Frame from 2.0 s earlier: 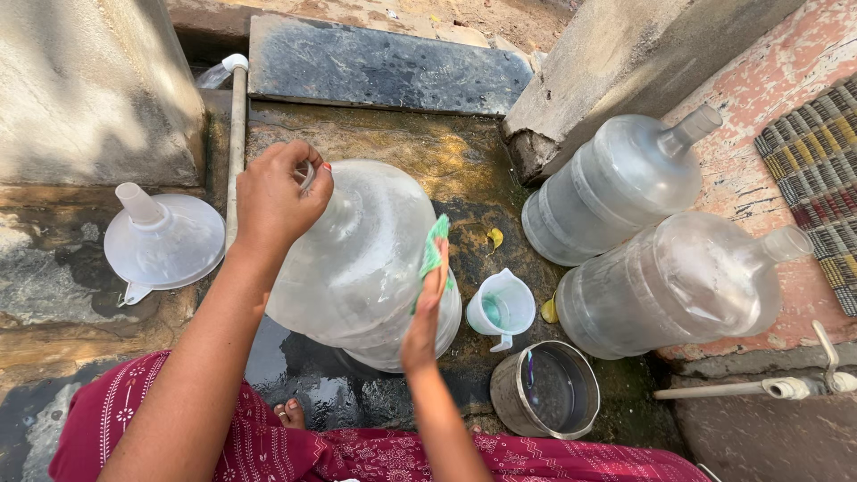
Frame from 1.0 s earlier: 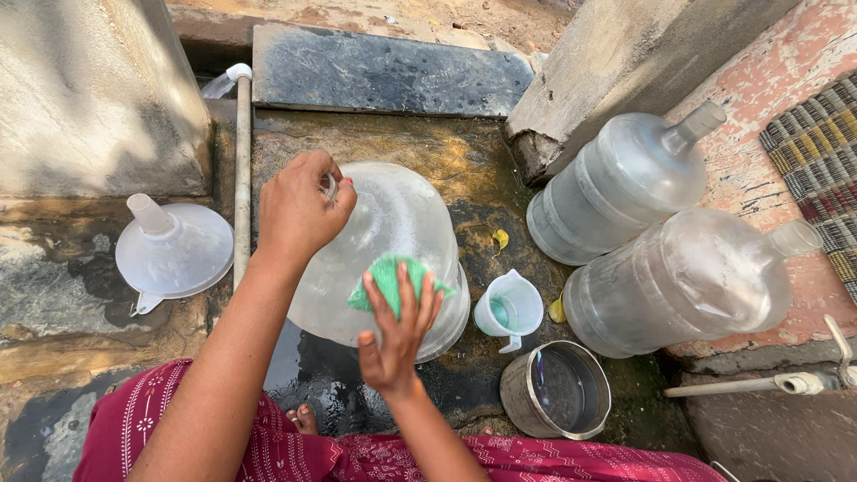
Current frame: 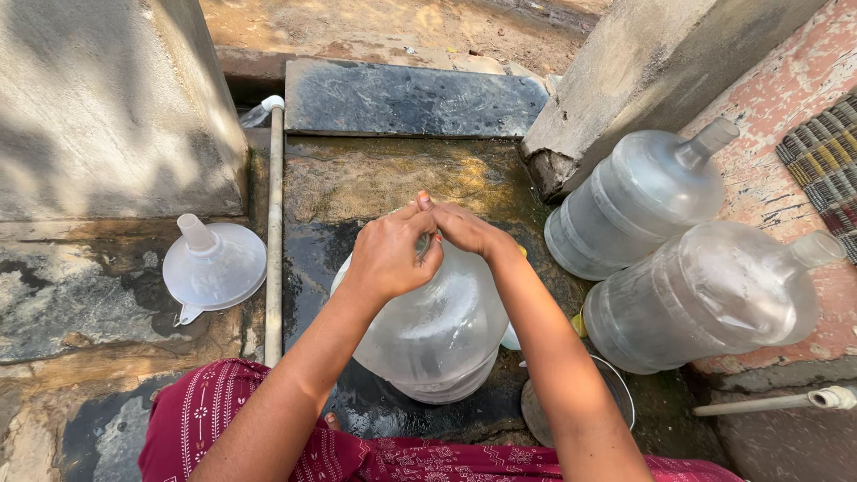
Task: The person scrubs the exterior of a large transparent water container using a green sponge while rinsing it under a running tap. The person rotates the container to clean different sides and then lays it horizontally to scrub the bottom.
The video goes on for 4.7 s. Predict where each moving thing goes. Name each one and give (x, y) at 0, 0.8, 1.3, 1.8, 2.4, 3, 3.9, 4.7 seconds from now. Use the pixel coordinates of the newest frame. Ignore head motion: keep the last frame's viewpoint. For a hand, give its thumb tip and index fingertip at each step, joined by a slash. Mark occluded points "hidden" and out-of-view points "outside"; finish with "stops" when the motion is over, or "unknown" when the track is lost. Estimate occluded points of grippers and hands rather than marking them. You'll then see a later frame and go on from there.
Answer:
large transparent water container: (426, 315) (400, 277) (377, 272) (368, 268) (368, 276) (361, 277) (354, 272) (355, 279)
green sponge: (414, 285) (450, 259) (453, 299) (430, 305) (436, 250) (486, 323) (423, 287) hidden
left hand: (434, 242)/(432, 232) (378, 208)/(369, 207) (333, 203)/(328, 204) (306, 198)/(302, 198) (309, 200)/(298, 202) (291, 207)/(283, 209) (252, 205)/(246, 207) (254, 200)/(242, 204)
right hand: (421, 194)/(417, 223) (464, 294)/(443, 259) (432, 339)/(458, 297) (410, 354)/(434, 298) (434, 287)/(439, 237) (505, 319)/(490, 315) (425, 345)/(429, 284) (513, 340)/(450, 342)

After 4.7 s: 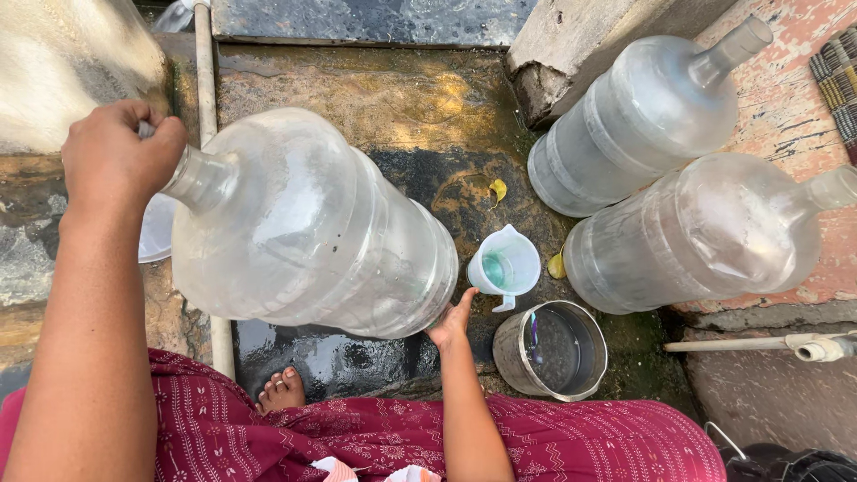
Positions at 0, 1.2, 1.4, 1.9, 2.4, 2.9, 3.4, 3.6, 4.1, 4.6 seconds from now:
large transparent water container: (311, 222) (320, 229) (323, 223) (333, 224) (335, 222) (347, 233) (379, 228) (366, 248) (378, 221) (365, 217)
green sponge: hidden (377, 195) (357, 274) (327, 257) (353, 153) (390, 151) (367, 265) (411, 177) (391, 208) (361, 240)
left hand: (170, 129)/(158, 134) (205, 146)/(193, 149) (210, 141)/(197, 145) (219, 137)/(207, 141) (240, 134)/(232, 139) (321, 165)/(300, 151) (349, 176)/(328, 176) (372, 199)/(353, 188) (339, 154)/(321, 156) (306, 143)/(292, 145)
right hand: (489, 280)/(425, 282) (381, 249)/(383, 193) (318, 332)/(357, 252) (290, 333)/(314, 248) (379, 165)/(344, 142) (362, 177)/(362, 149) (295, 339)/(354, 250) (358, 283)/(384, 187) (332, 260)/(368, 201) (334, 284)/(334, 237)

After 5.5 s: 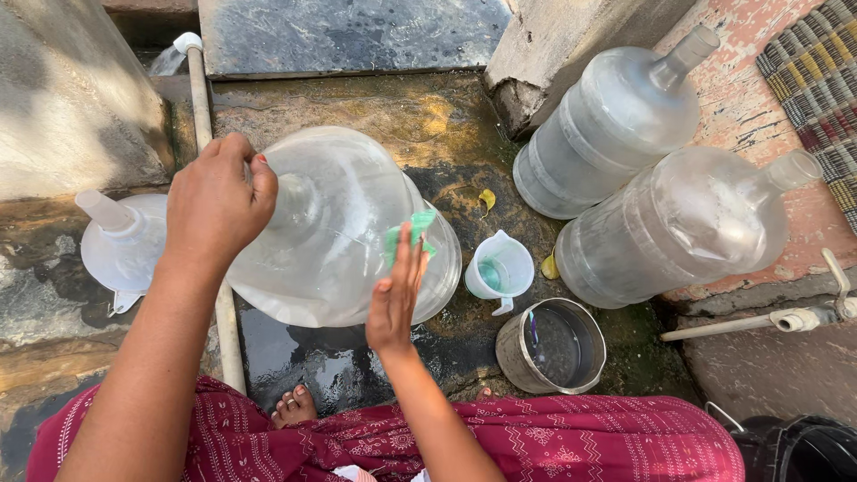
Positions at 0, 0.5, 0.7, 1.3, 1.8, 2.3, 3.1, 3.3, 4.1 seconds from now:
large transparent water container: (341, 228) (331, 229) (320, 230) (325, 242) (320, 250) (311, 258) (322, 238) (317, 239) (331, 235)
green sponge: (410, 236) (403, 245) (449, 256) (435, 249) (423, 242) (442, 255) (377, 261) (446, 251) (390, 170)
left hand: (259, 160)/(249, 164) (229, 170)/(224, 168) (212, 165)/(213, 165) (204, 156)/(202, 165) (191, 167)/(183, 169) (179, 163)/(177, 173) (192, 158)/(185, 167) (191, 157)/(185, 164) (254, 167)/(237, 165)
right hand: (388, 290)/(401, 235) (390, 308)/(401, 243) (439, 264)/(450, 238) (493, 294)/(431, 284) (426, 271)/(419, 230) (454, 246)/(445, 245) (363, 327)/(374, 253) (442, 262)/(454, 238) (439, 162)/(397, 166)

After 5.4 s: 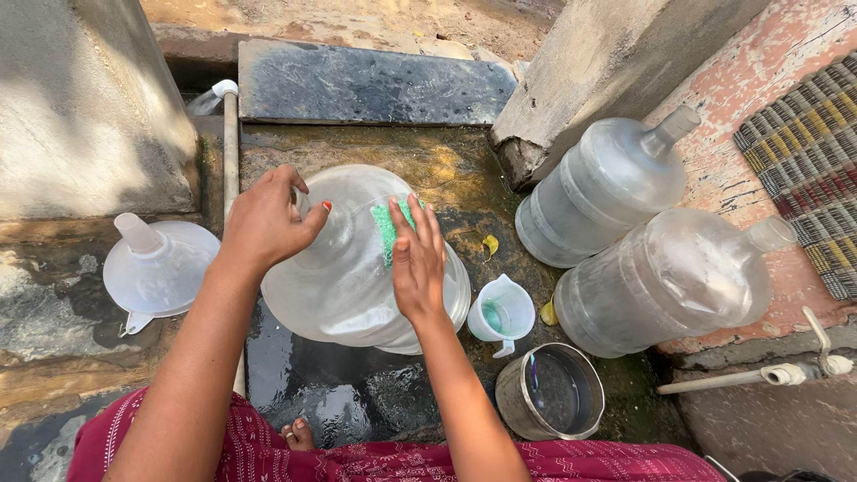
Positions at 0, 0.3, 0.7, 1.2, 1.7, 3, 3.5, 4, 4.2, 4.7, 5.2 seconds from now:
large transparent water container: (362, 257) (380, 257) (375, 253) (372, 253) (381, 253) hidden hidden hidden (395, 268) (387, 247) (382, 249)
green sponge: (392, 225) (314, 330) (415, 251) (373, 332) (377, 327) (463, 290) (429, 276) (455, 275) (478, 251) (410, 307) (384, 320)
left hand: (323, 207)/(299, 190) (343, 201)/(313, 190) (351, 198)/(321, 186) (336, 198)/(312, 190) (343, 195)/(316, 187) unknown
right hand: (395, 245)/(395, 201) (285, 374)/(285, 334) (433, 275)/(420, 248) (391, 339)/(372, 329) (394, 332)/(388, 320) (461, 303)/(473, 273) (417, 320)/(445, 261) (428, 318)/(468, 259) (456, 299)/(480, 245) (390, 354)/(390, 311) (339, 373)/(358, 316)

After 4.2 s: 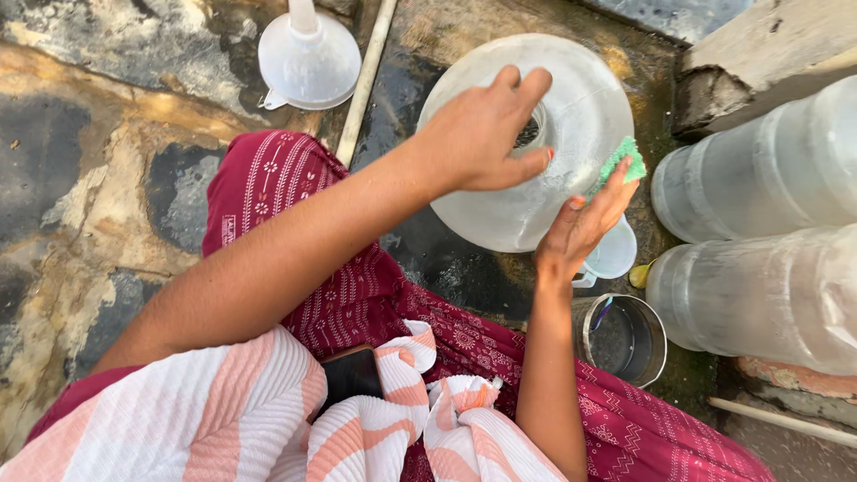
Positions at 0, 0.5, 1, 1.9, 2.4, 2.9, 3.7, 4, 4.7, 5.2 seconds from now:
large transparent water container: (528, 142) (529, 116) (526, 113) (476, 109) (467, 109) (459, 121) (458, 112) (459, 123) (440, 123) (449, 121)
green sponge: (621, 165) (514, 195) (482, 196) (553, 140) (497, 192) (536, 229) (526, 259) (522, 269) (492, 181) (529, 202)
left hand: (538, 155)/(536, 81) (586, 143)/(589, 90) (578, 135)/(578, 83) (463, 53)/(451, 40) (440, 48)/(431, 31) (447, 35)/(429, 27) (438, 25)/(420, 15) (441, 21)/(421, 11) (391, 5)/(378, 3) (416, 13)/outside
right hand: (572, 203)/(622, 163) (475, 230)/(492, 191) (423, 223)/(459, 182) (550, 173)/(559, 140) (453, 229)/(505, 179) (546, 237)/(546, 223) (545, 256)/(501, 232) (557, 270)/(514, 237) (480, 235)/(506, 180) (509, 229)/(538, 203)

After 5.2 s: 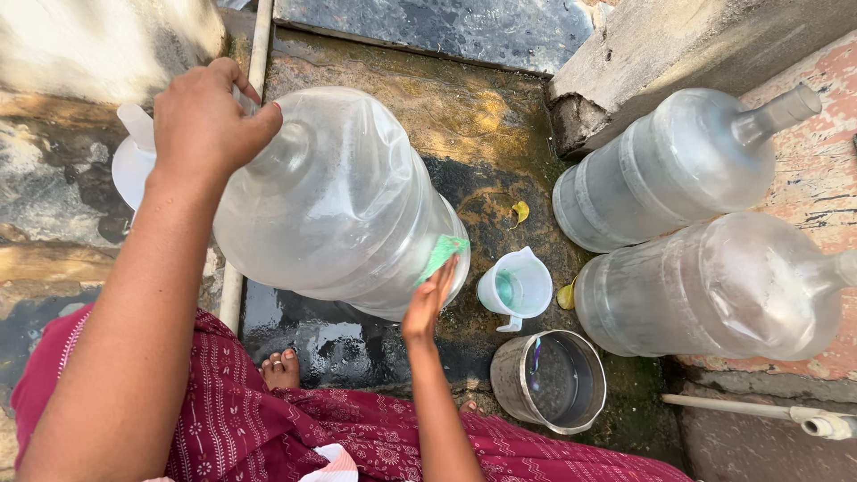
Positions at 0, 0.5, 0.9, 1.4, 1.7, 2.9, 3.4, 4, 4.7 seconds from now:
large transparent water container: (337, 204) (344, 210) (348, 202) (348, 205) (342, 199) (322, 195) (330, 216) (336, 211) (348, 211)
green sponge: (443, 256) (430, 195) (363, 270) (384, 192) (346, 237) (462, 272) (478, 275) (369, 256) (394, 276)
left hand: (272, 112)/(245, 103) (287, 122)/(261, 108) (278, 110)/(248, 103) (277, 111)/(255, 106) (255, 113)/(234, 107) (201, 114)/(180, 110) (237, 139)/(171, 98) (255, 129)/(192, 97) (287, 118)/(226, 99)
right hand: (429, 289)/(453, 253) (449, 216)/(440, 185) (328, 316)/(381, 252) (364, 243)/(363, 181) (311, 284)/(340, 221) (493, 260)/(447, 252) (502, 279)/(467, 260) (346, 316)/(380, 246) (353, 320)/(407, 265)

